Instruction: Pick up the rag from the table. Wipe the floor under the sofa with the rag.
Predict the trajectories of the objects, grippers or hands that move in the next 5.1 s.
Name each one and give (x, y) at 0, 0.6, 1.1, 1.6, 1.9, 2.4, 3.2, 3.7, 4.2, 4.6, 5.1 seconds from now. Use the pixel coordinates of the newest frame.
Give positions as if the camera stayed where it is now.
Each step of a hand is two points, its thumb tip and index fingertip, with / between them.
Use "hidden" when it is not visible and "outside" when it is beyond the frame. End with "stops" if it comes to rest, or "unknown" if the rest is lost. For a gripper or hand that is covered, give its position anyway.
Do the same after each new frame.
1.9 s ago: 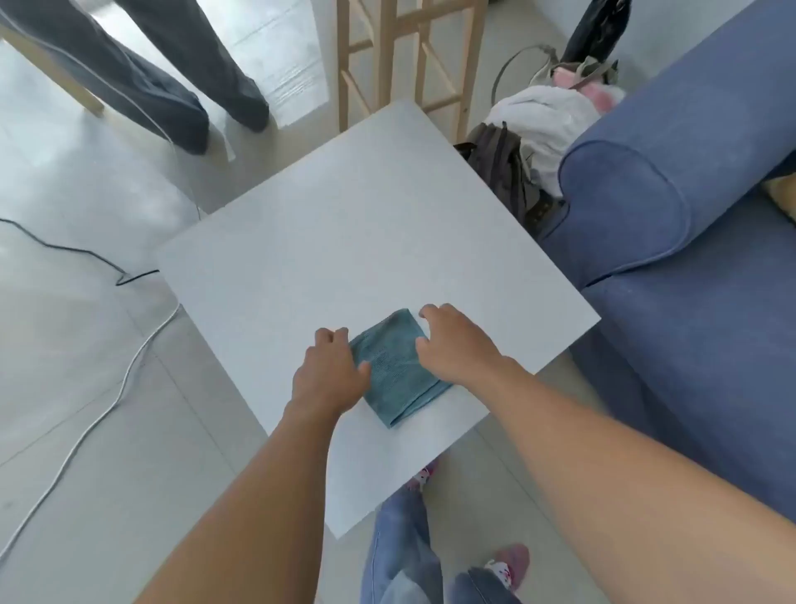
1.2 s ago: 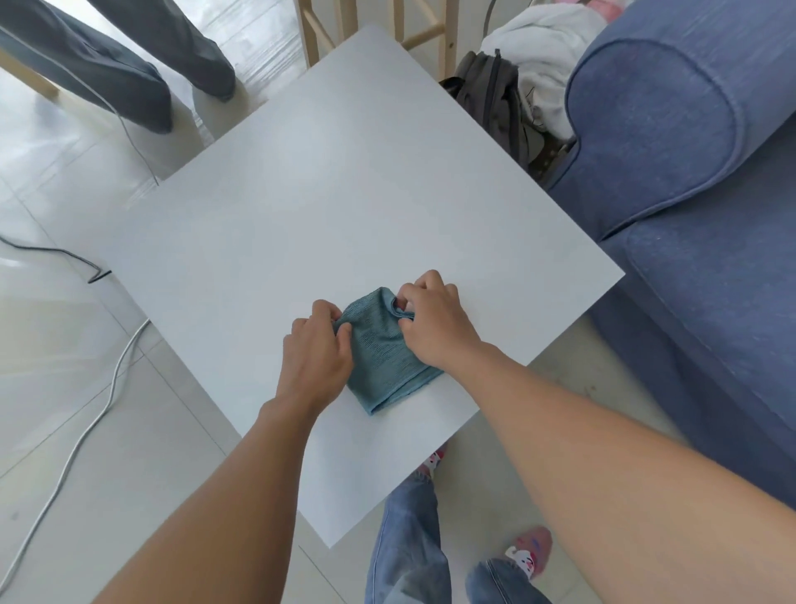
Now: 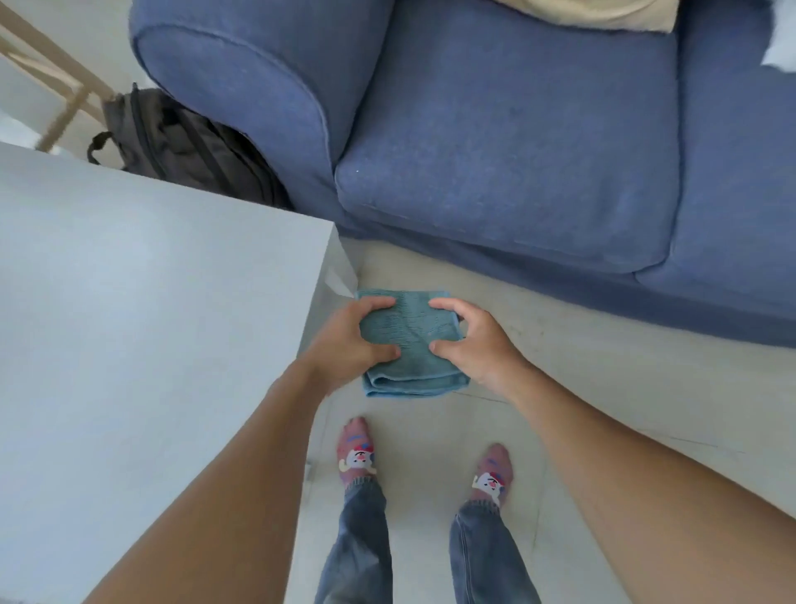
teal folded rag: (412, 341) (516, 349) (535, 332) (534, 335) (535, 338) (533, 335) (541, 334) (523, 325) (534, 324) (549, 351) (534, 373)
left hand: (400, 352)/(395, 303) (503, 357)/(506, 318) (521, 332)/(534, 317) (520, 339)/(525, 315) (518, 344)/(518, 321) (481, 404)/(467, 375) stops
right hand: (428, 343)/(427, 302) (530, 356)/(531, 328) (545, 336)/(551, 314) (548, 339)/(559, 320) (545, 332)/(555, 318) (515, 335)/(529, 314) (522, 335)/(541, 314) (509, 331)/(510, 305) (516, 322)/(526, 300) (532, 351)/(538, 329) (518, 374)/(523, 353)

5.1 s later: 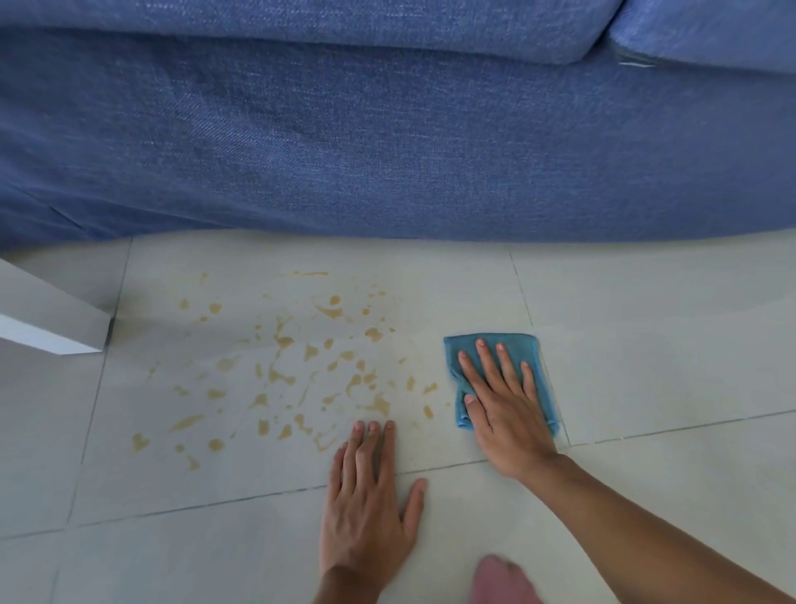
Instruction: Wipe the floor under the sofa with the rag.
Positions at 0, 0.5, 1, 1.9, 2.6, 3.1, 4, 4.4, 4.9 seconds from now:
teal folded rag: (500, 381) (479, 377) (450, 372) (422, 373) (374, 393) (321, 395) (346, 310) (360, 280) (288, 269)
left hand: (418, 482)/(382, 427) (418, 486)/(383, 433) (404, 500)/(380, 451) (267, 506)/(136, 497) (268, 515)/(136, 494) (269, 510)/(140, 491) (278, 517)/(161, 488) (279, 517)/(165, 487) (222, 504)/(176, 504)
right hand: (473, 393)/(468, 351) (458, 380)/(450, 344) (431, 391)/(410, 358) (399, 395)/(396, 340) (350, 437)/(350, 361) (305, 423)/(298, 369) (331, 332)/(325, 284) (340, 293)/(339, 249) (274, 285)/(260, 241)

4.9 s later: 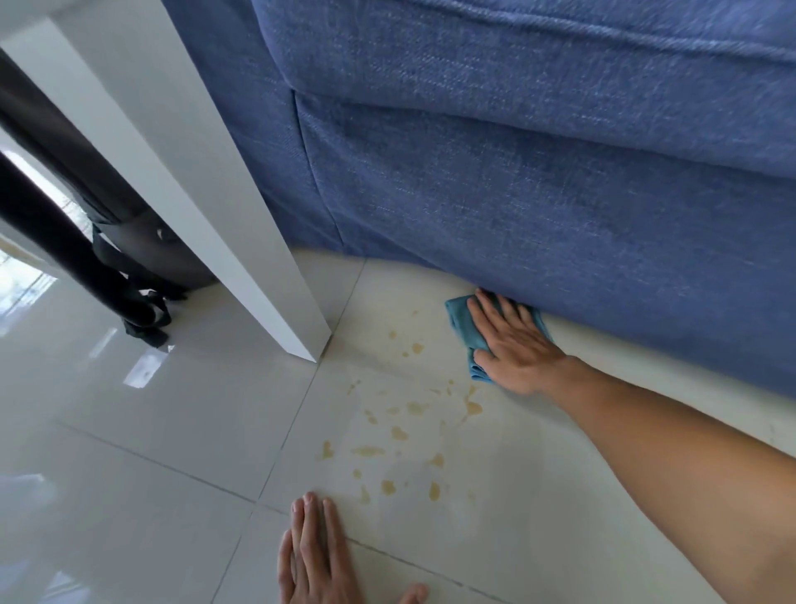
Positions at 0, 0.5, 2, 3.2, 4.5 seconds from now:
teal folded rag: (495, 334) (442, 347) (364, 394) (430, 465) (419, 411)
left hand: (383, 555)/(334, 522) (424, 596)/(327, 518) outside/(303, 517) outside/(300, 519) (386, 579)/(311, 483)
right hand: (478, 346)/(474, 297) (420, 362)/(403, 318) (341, 440)/(310, 393) (426, 521)/(395, 508) (378, 423)/(367, 376)

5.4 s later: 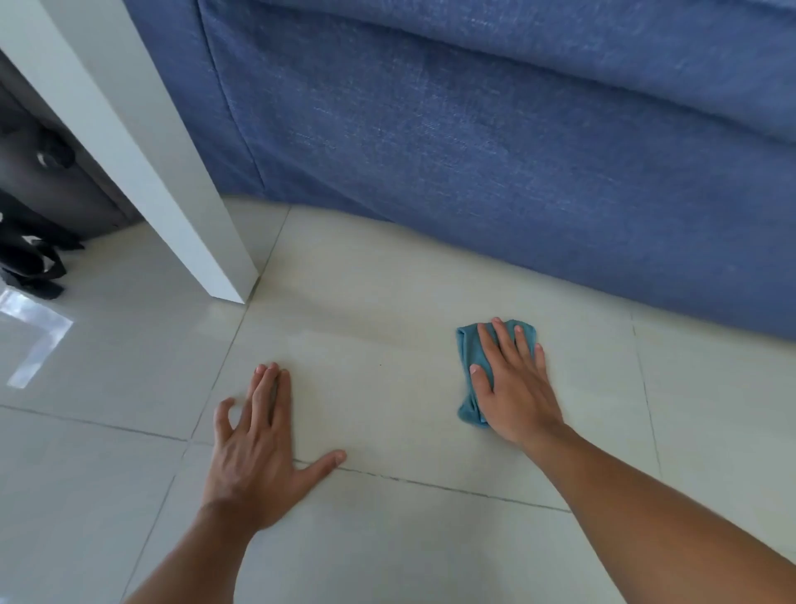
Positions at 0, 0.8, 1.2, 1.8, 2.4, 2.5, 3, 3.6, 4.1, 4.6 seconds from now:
teal folded rag: (496, 370) (396, 346) (382, 373) (471, 417) (379, 373) (385, 388) (498, 407) (394, 379) (507, 406) (494, 369)
right hand: (479, 363)/(485, 324) (371, 359)/(381, 309) (364, 394)/(356, 343) (446, 431)/(453, 376) (368, 397)/(334, 365) (375, 413)/(340, 380) (474, 408)/(489, 362) (380, 403)/(347, 374) (494, 416)/(492, 369) (475, 377)/(478, 332)

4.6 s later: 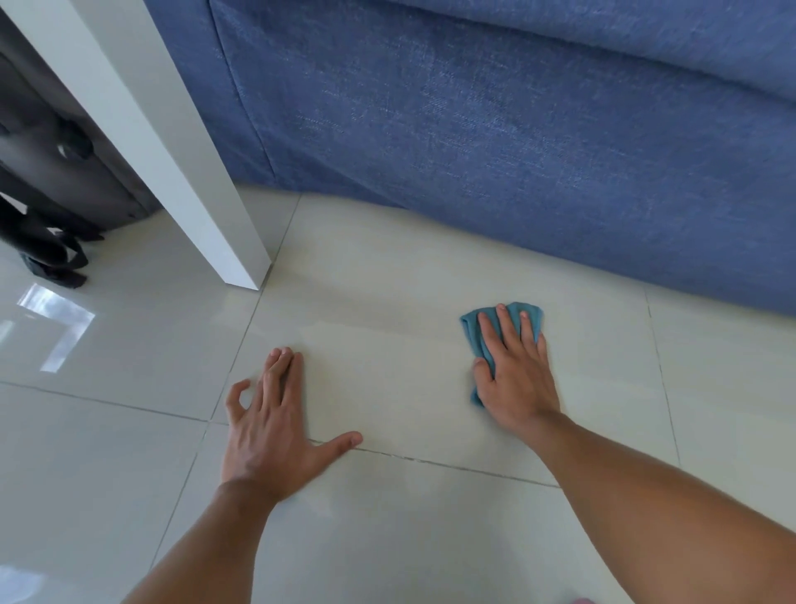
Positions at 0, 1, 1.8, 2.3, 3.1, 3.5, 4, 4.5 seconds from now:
teal folded rag: (502, 350) (373, 282) (360, 328) (493, 349) (411, 336) (400, 351) (414, 415) (498, 369)
left hand: (359, 433)/(294, 358) (356, 426)/(293, 355) (354, 424)/(292, 354) (353, 425)/(292, 353) (357, 424)/(293, 353) (359, 434)/(291, 351) (364, 463)/(299, 353) (365, 461)/(295, 354)
right hand: (484, 358)/(487, 314) (360, 302)/(345, 266) (350, 345)/(330, 315) (478, 356)/(477, 317) (391, 347)/(381, 311) (391, 366)/(365, 337) (408, 453)/(374, 432) (477, 368)/(479, 332)

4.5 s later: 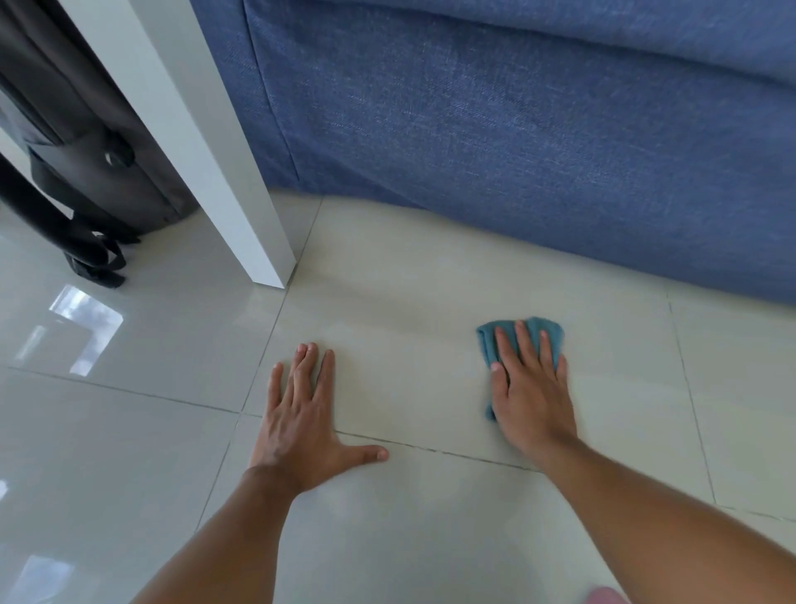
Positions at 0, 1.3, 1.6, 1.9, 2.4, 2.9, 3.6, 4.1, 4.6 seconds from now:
teal folded rag: (520, 364) (388, 290) (426, 316) (569, 354) (467, 329) (448, 369) (484, 369) (487, 372) (492, 353)
left hand: (391, 451)/(322, 348) (383, 427)/(324, 356) (381, 424)/(326, 356) (381, 423)/(327, 354) (385, 419)/(328, 348) (384, 420)/(326, 349) (386, 419)/(327, 345) (428, 365)/(411, 337) (458, 309)/(453, 324)
right hand: (499, 363)/(501, 328) (369, 300)/(352, 275) (416, 327)/(400, 299) (549, 349)/(559, 319) (445, 342)/(431, 310) (440, 391)/(409, 366) (484, 341)/(477, 308) (492, 331)/(481, 326) (506, 321)/(508, 322)

